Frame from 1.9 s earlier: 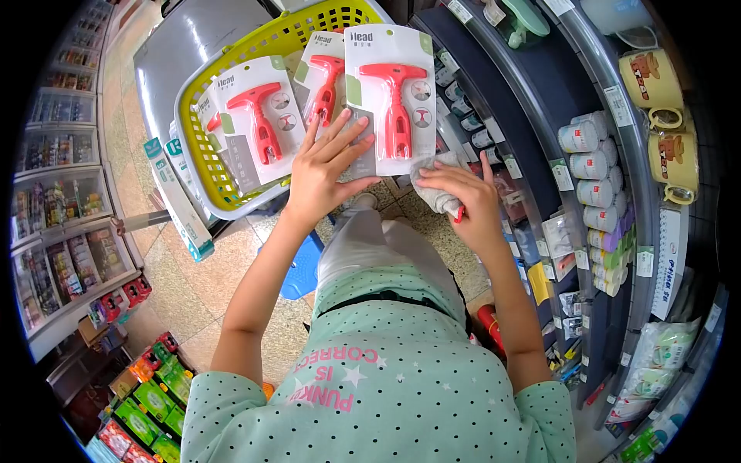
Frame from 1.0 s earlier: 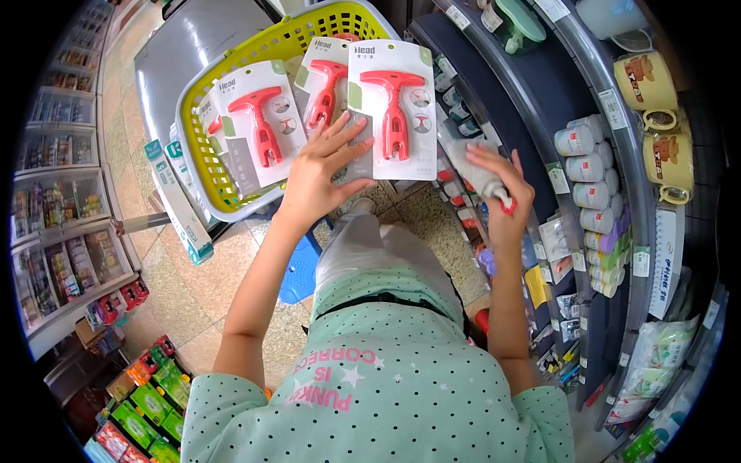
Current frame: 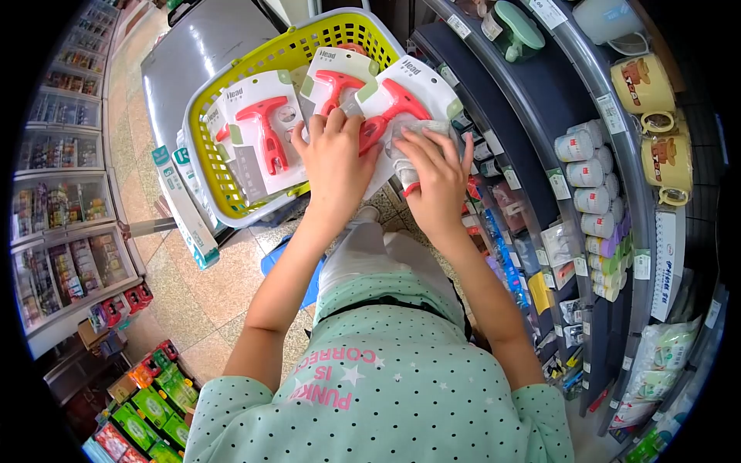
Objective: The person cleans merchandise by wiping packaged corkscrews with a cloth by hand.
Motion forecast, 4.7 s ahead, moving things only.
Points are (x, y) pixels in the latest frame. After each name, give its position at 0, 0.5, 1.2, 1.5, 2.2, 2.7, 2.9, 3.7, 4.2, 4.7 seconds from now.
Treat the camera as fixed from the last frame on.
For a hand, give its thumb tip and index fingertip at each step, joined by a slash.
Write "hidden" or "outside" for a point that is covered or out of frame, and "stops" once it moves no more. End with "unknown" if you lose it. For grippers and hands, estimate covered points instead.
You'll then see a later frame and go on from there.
red T-shaped tool in white blister pack: (391, 116) (383, 126) (388, 141) (386, 143) (386, 142) (387, 140) (385, 140) (383, 137) stops
grey cloth with red trim: (415, 154) (474, 143) (439, 120) (445, 126) (432, 192) (449, 138) (447, 127) (470, 131) (456, 152) (470, 136)
left hand: (372, 148)/(359, 122) (350, 151)/(343, 126) (385, 144)/(394, 131) (386, 144)/(394, 131) (385, 143)/(393, 130) (380, 144)/(392, 130) (384, 143)/(393, 129) (377, 143)/(388, 126) (379, 139)/(384, 124) (376, 138)/(382, 124)
right hand: (415, 174)/(399, 143) (477, 153)/(462, 129) (447, 130)/(422, 108) (447, 140)/(427, 119) (434, 204)/(418, 187) (446, 151)/(427, 120) (444, 136)/(427, 110) (473, 140)/(453, 115) (452, 162)/(437, 140) (463, 145)/(455, 119)

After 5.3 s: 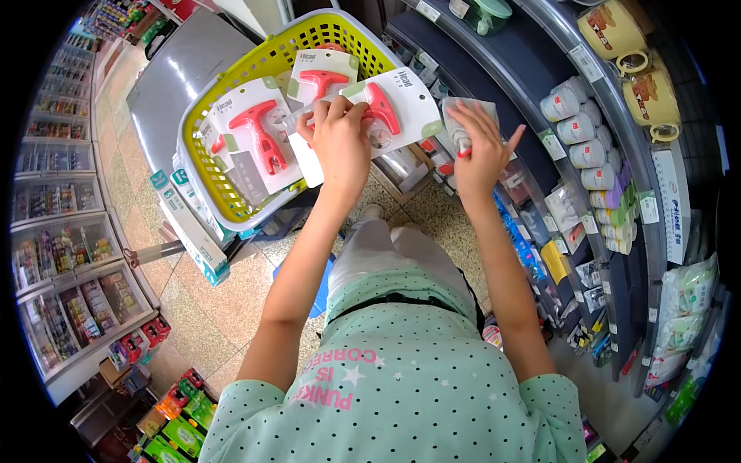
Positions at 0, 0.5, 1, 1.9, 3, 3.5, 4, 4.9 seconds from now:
red T-shaped tool in white blister pack: (365, 119) (363, 119) (361, 120) (371, 115) (336, 118) (320, 128) (315, 135) (312, 77)
grey cloth with red trim: (465, 127) (453, 139) (443, 136) (474, 151) (409, 145) (395, 151) (401, 94) hidden
left hand: (359, 124)/(365, 107) (364, 120)/(365, 107) (360, 126)/(364, 109) (361, 161)/(359, 152) (312, 131)/(310, 135) (326, 183)/(317, 176) (310, 216)/(306, 207) (323, 195)/(316, 173)
right hand: (462, 137)/(445, 114) (454, 149)/(437, 128) (441, 148)/(426, 125) (478, 161)/(467, 130) (411, 152)/(381, 130) (396, 158)/(370, 137) (402, 109)/(384, 77) (315, 174)/(316, 124)

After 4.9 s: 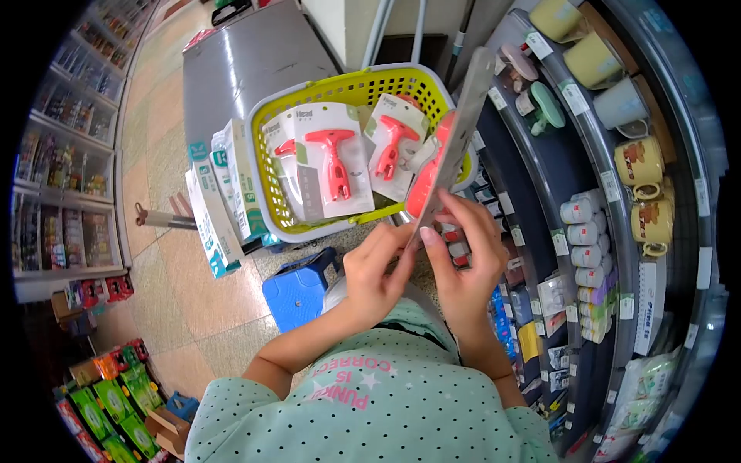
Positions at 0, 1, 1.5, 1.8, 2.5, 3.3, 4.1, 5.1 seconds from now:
red T-shaped tool in white blister pack: (446, 150) (550, 248) (557, 321) (553, 375) (515, 448) (549, 450) (572, 442) (575, 437)
left hand: (410, 244)/(416, 226) (481, 228)/(496, 203) (489, 323)/(498, 316) (495, 381)/(506, 376) (481, 456)/(486, 454) (531, 449)/(534, 447) (557, 440)/(559, 436) (560, 444)/(560, 440)
right hand: (425, 230)/(442, 192) (533, 299)/(552, 283) (529, 369)/(552, 353) (513, 418)/(532, 409) outside/(475, 462) (530, 456)/(530, 456) (562, 447)/(563, 446) (573, 439)/(570, 440)

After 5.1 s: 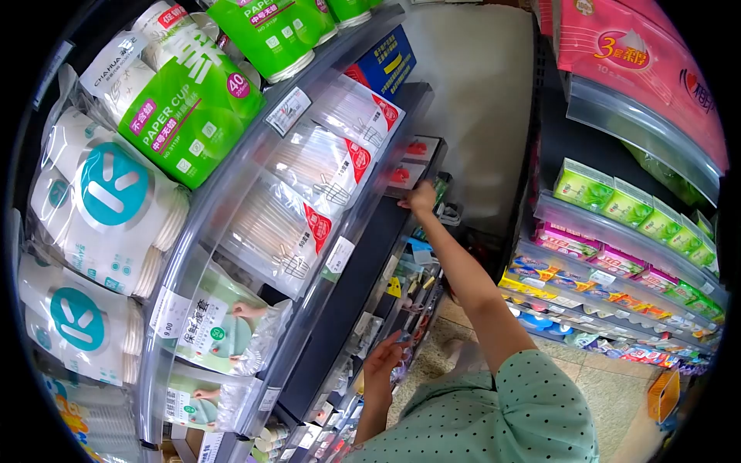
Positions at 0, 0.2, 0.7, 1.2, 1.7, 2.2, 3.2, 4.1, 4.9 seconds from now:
left hand: (400, 349)/(399, 333) (400, 349)/(398, 332) (400, 351)/(402, 337) (398, 353)/(403, 341) (404, 352)/(409, 340) (377, 371)/(368, 357) outside outside outside
right hand: (405, 192)/(411, 190) (406, 191)/(422, 182) (383, 215)/(389, 197) (379, 221)/(395, 201) (381, 238)/(386, 220) (378, 338)/(368, 335) outside outside outside

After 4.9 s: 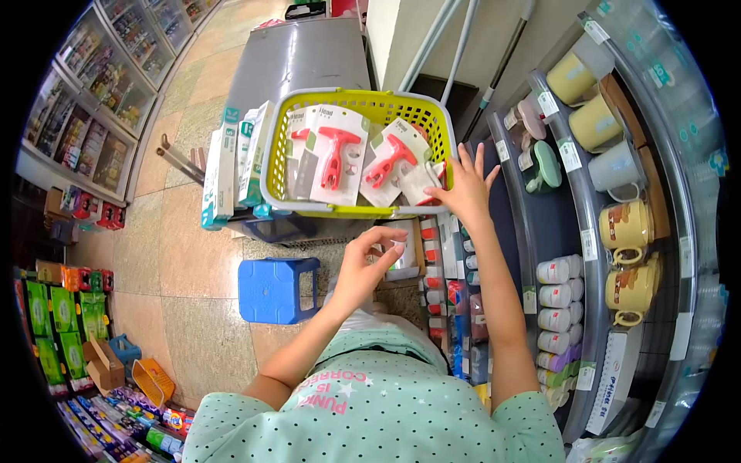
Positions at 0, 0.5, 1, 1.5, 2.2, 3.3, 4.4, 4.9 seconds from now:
grey cloth with red trim: (423, 183) (425, 174) (420, 175) (381, 173) (410, 189) (478, 237) (459, 212) (455, 223)
red T-shaped tool in white blister pack: (333, 155) (333, 155) (333, 155) (334, 150) (341, 162) (434, 198) (435, 194) (435, 192)
left hand: (402, 249)/(404, 236) (405, 192)/(411, 164) (403, 185)/(413, 162) (337, 173)/(338, 143) (311, 159)/(309, 153) (416, 187)/(414, 163) (428, 226)/(432, 192) (425, 220)/(431, 196)
right hand: (428, 191)/(451, 159) (428, 188)/(431, 175) (412, 186)/(421, 133) (395, 181)/(376, 150) (409, 196)/(413, 169) (473, 240)/(493, 229) (462, 222)/(458, 198) (456, 232)/(454, 212)

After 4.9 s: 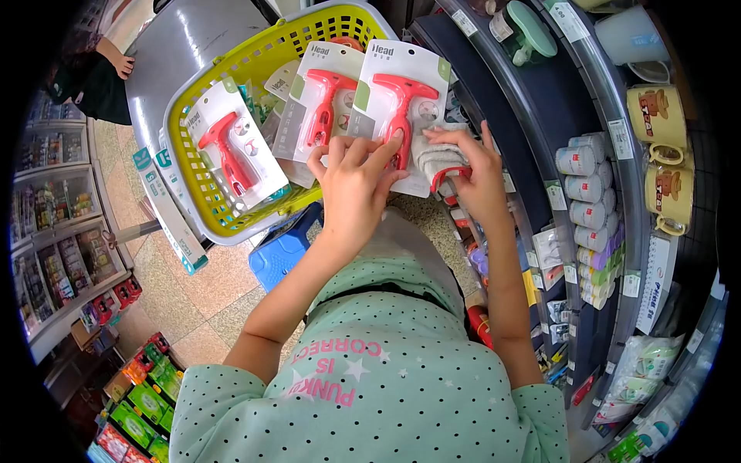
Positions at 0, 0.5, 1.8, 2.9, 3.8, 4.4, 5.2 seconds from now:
grey cloth with red trim: (442, 156) (438, 191) (477, 185) (460, 143) (452, 102) (469, 128) (478, 184)
red T-shaped tool in white blister pack: (399, 116) (400, 115) (404, 117) (396, 112) (401, 136) stops
left hand: (401, 174)/(396, 141) (401, 172)/(396, 141) (401, 170)/(396, 127) (385, 156)/(372, 125) (392, 151)/(385, 128) stops
right hand: (448, 166)/(436, 145) (448, 197)/(431, 180) (475, 195)/(474, 169) (477, 155)/(470, 124) (466, 114)/(442, 90) (479, 139)/(467, 112) (487, 190)/(476, 173)

